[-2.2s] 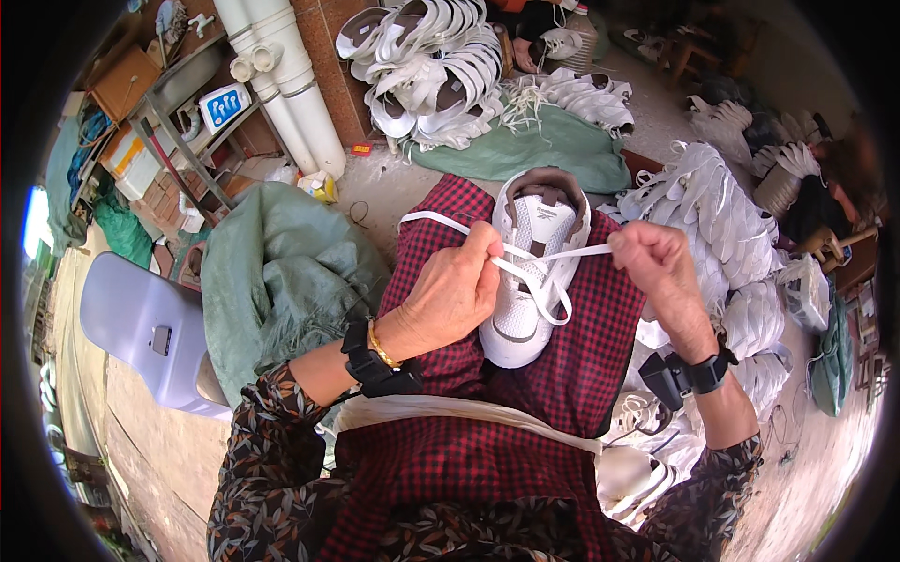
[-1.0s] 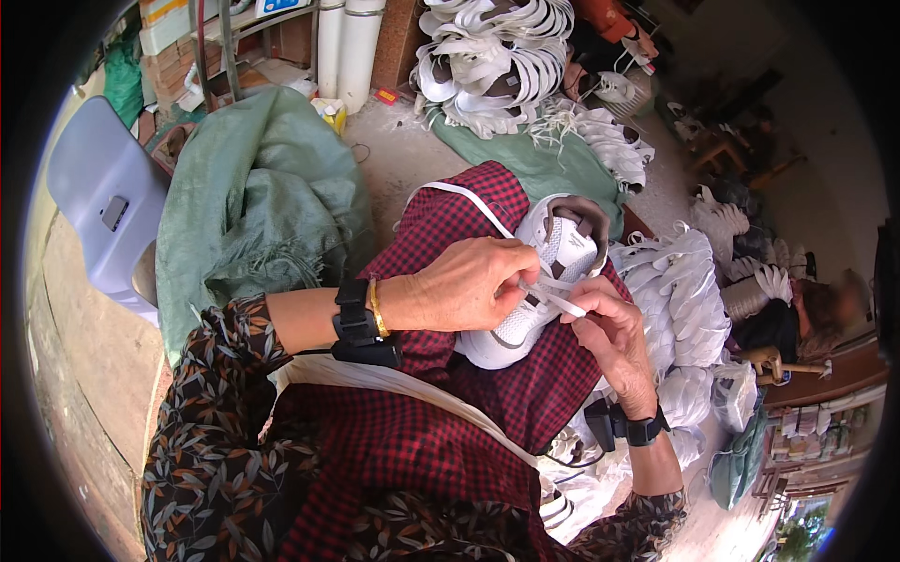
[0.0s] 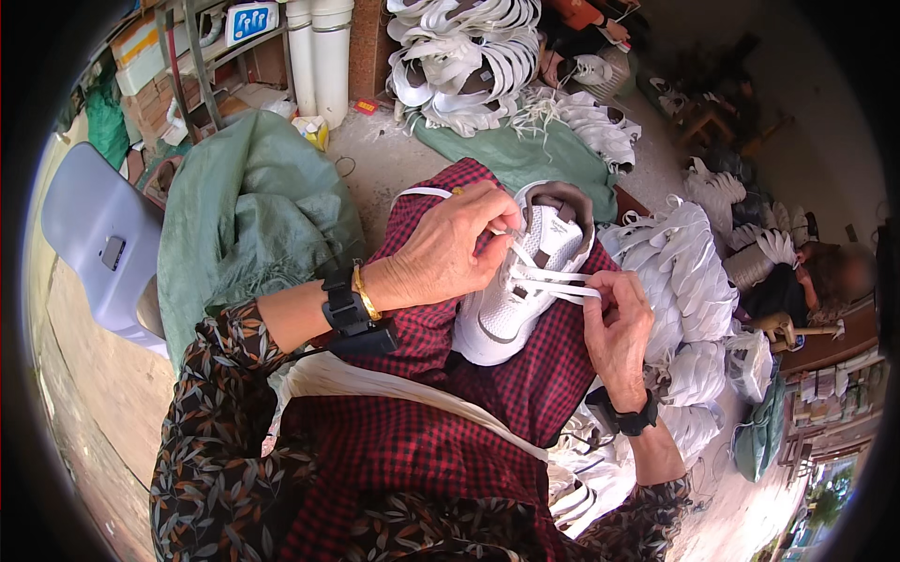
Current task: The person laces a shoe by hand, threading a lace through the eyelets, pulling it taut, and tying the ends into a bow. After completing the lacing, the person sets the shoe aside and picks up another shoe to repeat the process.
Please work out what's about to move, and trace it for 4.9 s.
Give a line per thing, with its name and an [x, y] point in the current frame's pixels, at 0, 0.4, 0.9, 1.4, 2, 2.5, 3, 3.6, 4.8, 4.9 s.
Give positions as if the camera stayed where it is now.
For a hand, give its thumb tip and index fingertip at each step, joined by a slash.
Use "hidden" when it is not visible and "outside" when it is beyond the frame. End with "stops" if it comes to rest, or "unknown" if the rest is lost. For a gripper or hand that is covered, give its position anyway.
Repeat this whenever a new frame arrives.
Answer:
left hand: [508, 241]/[510, 226] [472, 226]/[455, 223] [409, 182]/[399, 182] [480, 246]/[493, 233] [499, 252]/[500, 224] [497, 261]/[489, 249] [479, 242]/[502, 227] [334, 137]/[352, 128] [501, 257]/[509, 250] [499, 254]/[507, 246]
right hand: [592, 295]/[595, 283] [581, 302]/[583, 280] [556, 303]/[557, 280] [534, 297]/[549, 277] [539, 296]/[550, 278] [546, 287]/[559, 279] [580, 296]/[587, 270] [704, 305]/[700, 294] [560, 286]/[565, 280] [568, 284]/[576, 281]

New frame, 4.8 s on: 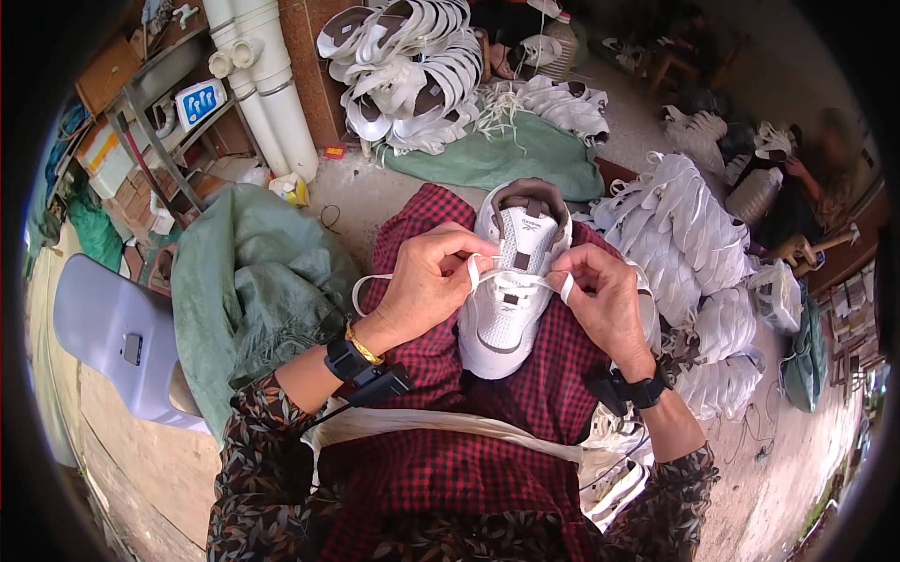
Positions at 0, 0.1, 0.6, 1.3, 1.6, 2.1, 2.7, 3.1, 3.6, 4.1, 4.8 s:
flat white shoelace: [515, 277] [514, 275] [513, 275] [513, 278] [498, 276] [490, 277] [530, 275] [519, 278] [517, 277] [519, 277] [527, 280]
left hand: [485, 263]/[491, 254] [482, 262]/[487, 252] [477, 261]/[477, 252] [481, 255]/[482, 250] [476, 259]/[478, 257] [473, 260]/[488, 215] [524, 242]/[529, 229] [516, 241]/[518, 250] [492, 252]/[486, 250] [492, 255]/[491, 254] [511, 257]/[514, 253]
right hand: [552, 276]/[555, 269] [559, 271]/[566, 266] [554, 275]/[560, 269] [569, 267]/[558, 257] [520, 244]/[502, 230] [506, 259]/[504, 240] [588, 248]/[604, 239] [540, 222]/[542, 195] [526, 212]/[524, 211] stops

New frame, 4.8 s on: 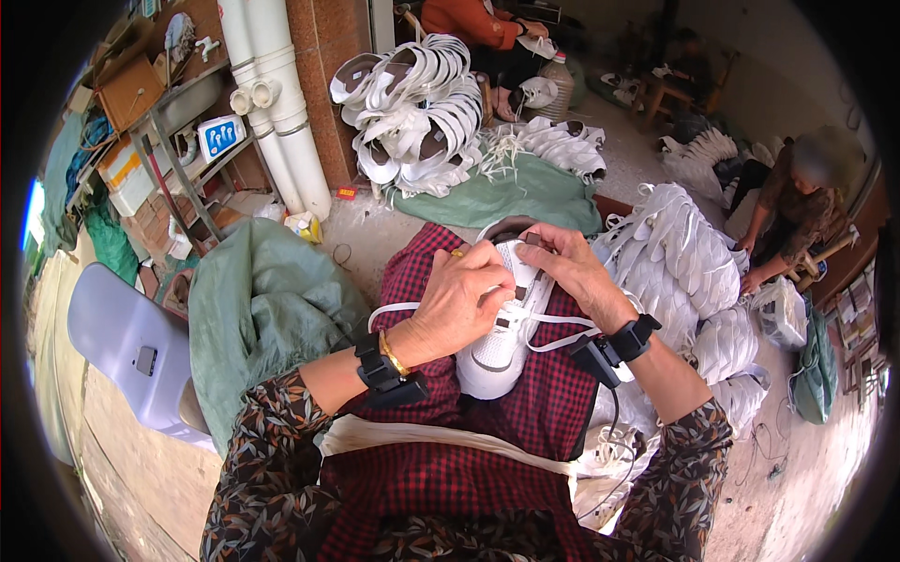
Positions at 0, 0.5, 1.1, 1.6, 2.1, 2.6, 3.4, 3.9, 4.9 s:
flat white shoelace: [517, 312] [523, 314] [513, 304] [545, 307] [538, 303] [542, 300] [544, 314] [525, 305] [509, 300]
left hand: [503, 292]/[505, 288] [505, 290]/[514, 255] [502, 292]/[532, 247] [508, 275]/[530, 228] [520, 306]/[518, 301] [513, 300]/[515, 300] [531, 322]/[528, 317] [511, 300]/[519, 296] [436, 262]/[437, 260]
right hand: [516, 250]/[517, 250] [531, 249]/[525, 238] [529, 304]/[532, 271] [636, 277]/[635, 273] [525, 346]/[547, 334] [551, 317]/[555, 318] [546, 332]/[545, 328] [543, 308]/[550, 308] [538, 326]/[540, 279]

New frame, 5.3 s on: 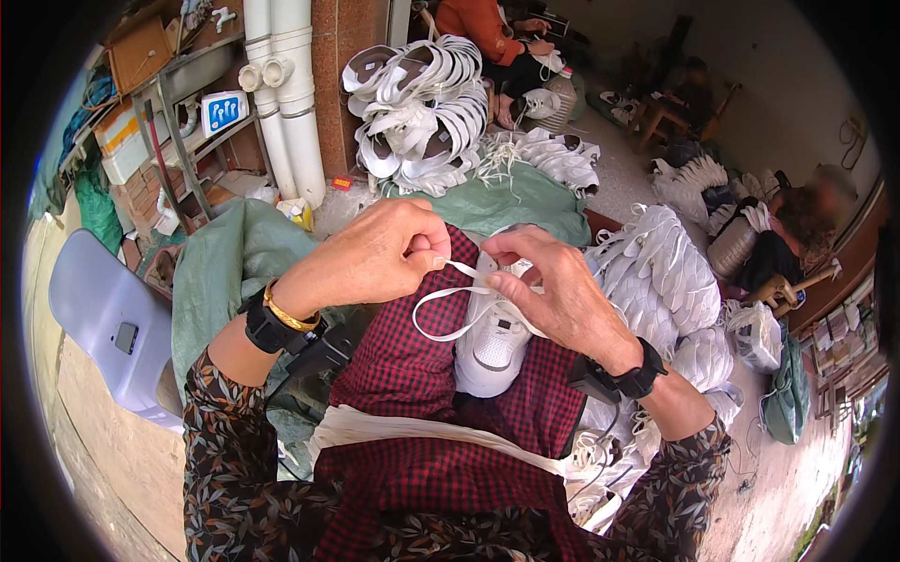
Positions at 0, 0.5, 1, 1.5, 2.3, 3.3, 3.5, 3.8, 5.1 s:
flat white shoelace: [481, 289] [533, 309] [517, 303] [512, 304] [516, 308] [513, 311] [515, 310] [515, 309] [520, 299]
left hand: [429, 255]/[428, 255] [519, 298]/[525, 288] [503, 296]/[503, 285] [496, 271]/[502, 260] [492, 287]/[483, 287] [490, 320]/[491, 314] [496, 317]/[492, 312] [497, 316]/[492, 308] [494, 301]/[493, 284]
right hand: [497, 273]/[499, 253] [567, 298]/[558, 290] [543, 302]/[542, 297] [531, 297]/[533, 294] [531, 299]/[536, 285] [525, 313]/[528, 298] [530, 312]/[535, 296] [539, 308]/[541, 294] [528, 307]/[531, 295]

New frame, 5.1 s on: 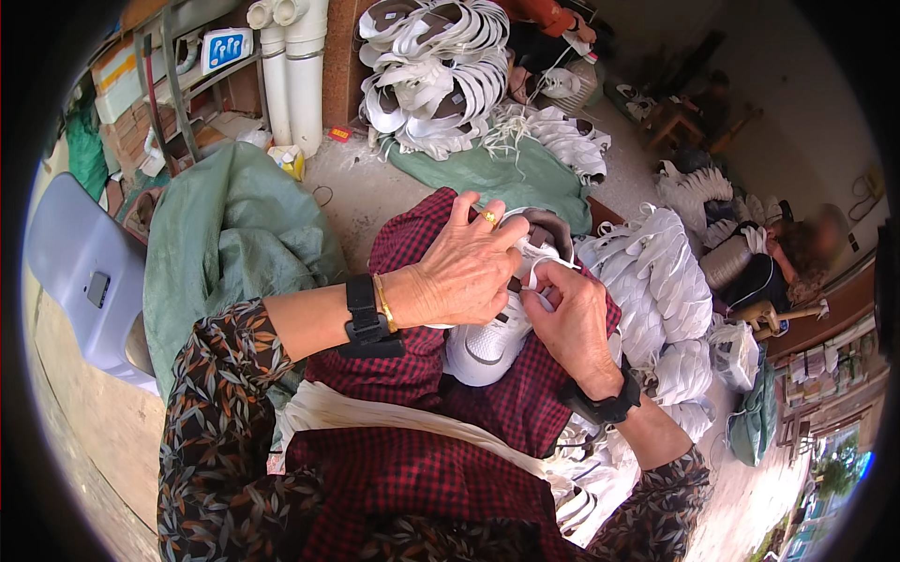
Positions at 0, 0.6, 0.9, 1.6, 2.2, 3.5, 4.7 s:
flat white shoelace: [523, 287] [509, 304] [511, 291] [508, 293] [505, 286] [505, 303] [513, 294]
left hand: [495, 285]/[496, 266] [477, 272]/[480, 270] [422, 244]/[428, 234] [459, 258]/[458, 253] [386, 201]/[399, 177] [475, 277]/[487, 269] [478, 277]/[483, 260]
right hand: [530, 297]/[534, 284] [537, 281]/[542, 273] [554, 270]/[550, 275] [559, 260]/[545, 278] [581, 302]/[580, 295] [535, 354]/[531, 338] [576, 315]/[572, 295]

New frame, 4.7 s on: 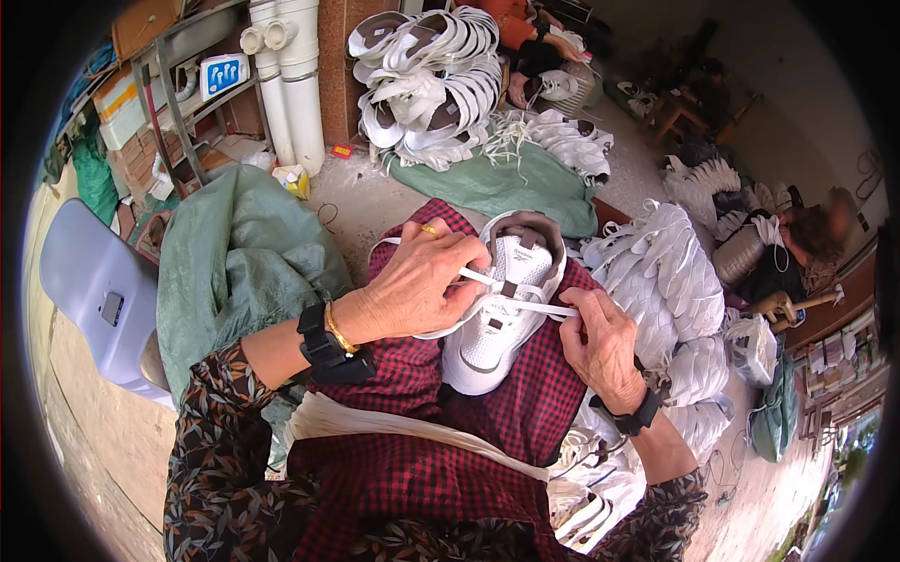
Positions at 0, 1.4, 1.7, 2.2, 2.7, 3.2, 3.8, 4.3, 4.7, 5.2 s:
flat white shoelace: [508, 299] [497, 298] [502, 294] [497, 294] [496, 293] [495, 285] [498, 294] [498, 292] [504, 298] [502, 299]
left hand: [471, 284]/[475, 266] [473, 292]/[475, 282] [472, 282]/[470, 278] [459, 283]/[454, 281] [466, 271]/[457, 269] [446, 243]/[430, 246] [492, 270]/[492, 251] [491, 264]/[482, 254] [499, 271]/[492, 259] [476, 305]/[463, 302]
right hand: [575, 317]/[568, 296] [521, 306]/[522, 311] [588, 241]/[585, 262] [527, 317]/[534, 297] [531, 304]/[541, 302] [537, 295]/[541, 290] [543, 294]/[546, 280] [536, 294]/[540, 282] [556, 303]/[558, 294] [554, 304]/[555, 296]

